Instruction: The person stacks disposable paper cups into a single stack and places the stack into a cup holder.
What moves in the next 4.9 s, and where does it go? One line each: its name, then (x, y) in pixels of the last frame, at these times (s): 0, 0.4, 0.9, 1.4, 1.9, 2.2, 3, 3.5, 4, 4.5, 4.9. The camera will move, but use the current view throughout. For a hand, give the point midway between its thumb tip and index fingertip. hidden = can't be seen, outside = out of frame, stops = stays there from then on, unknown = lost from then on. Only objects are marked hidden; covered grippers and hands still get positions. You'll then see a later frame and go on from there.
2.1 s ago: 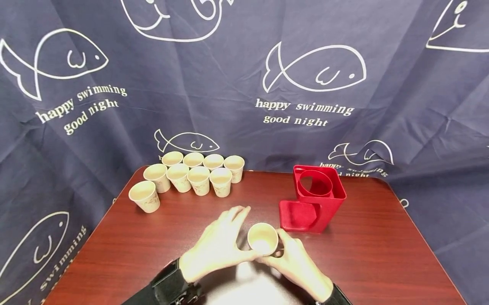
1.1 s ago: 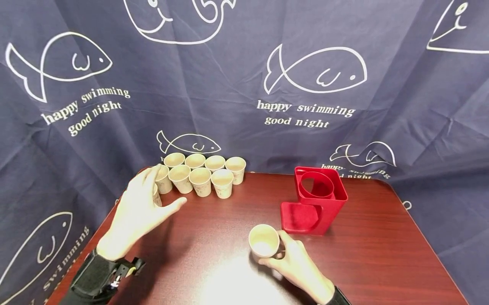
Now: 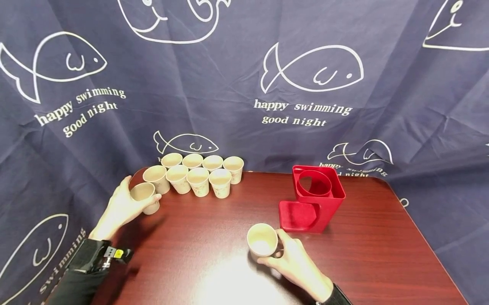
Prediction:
white paper cup: (145, 197) (147, 198) (148, 200) (167, 210) (192, 217) (205, 218) (232, 215) (251, 213) (261, 222) (262, 228) (262, 232)
left hand: (137, 185) (139, 190) (143, 197) (165, 207) (191, 215) (204, 218) unknown

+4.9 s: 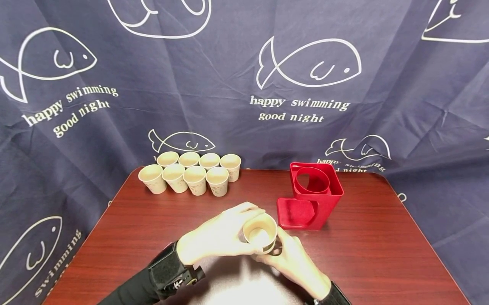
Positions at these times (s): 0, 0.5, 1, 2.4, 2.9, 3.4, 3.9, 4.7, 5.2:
left hand: (264, 237) (263, 240) (263, 241) (261, 243) (256, 238) (224, 223) (193, 199) (150, 177) (136, 166)

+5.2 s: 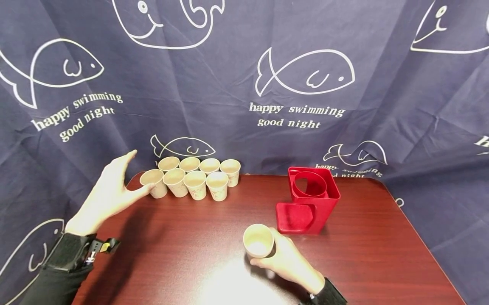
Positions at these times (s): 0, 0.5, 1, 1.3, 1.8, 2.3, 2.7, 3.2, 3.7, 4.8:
white paper cup: (154, 183) (154, 183) (154, 183) (154, 182) (154, 183) (155, 183) (155, 182) (156, 182) (156, 183) (139, 196)
left hand: (138, 169) (137, 171) (143, 173) (144, 174) (145, 176) (148, 177) (147, 177) (148, 177) (147, 176) (133, 191)

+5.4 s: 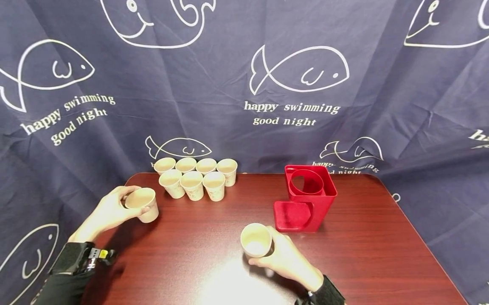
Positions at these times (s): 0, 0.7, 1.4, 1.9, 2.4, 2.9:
white paper cup: (143, 204) (160, 203) (173, 199) (182, 194) (188, 195) (197, 194)
left hand: (138, 200) (157, 200) (171, 198) (180, 195) (187, 196) (197, 195)

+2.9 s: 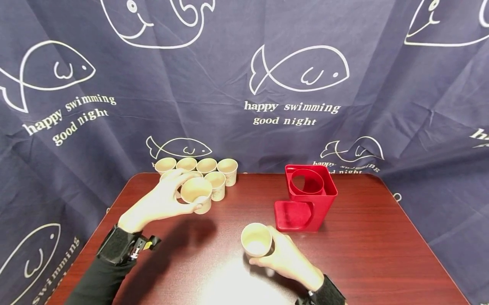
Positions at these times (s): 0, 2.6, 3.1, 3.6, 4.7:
white paper cup: (197, 194) hidden hidden (256, 235) (256, 239)

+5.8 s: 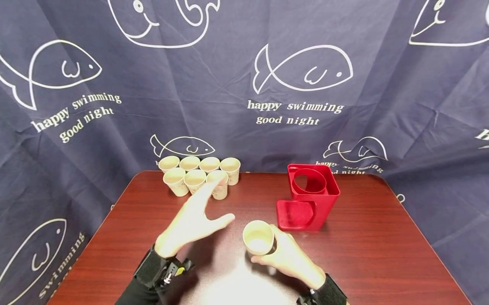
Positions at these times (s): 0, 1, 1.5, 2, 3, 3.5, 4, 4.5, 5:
left hand: (226, 200) (142, 157) (146, 167) (161, 178) (170, 179) (171, 179) (170, 180) (167, 184) (165, 182)

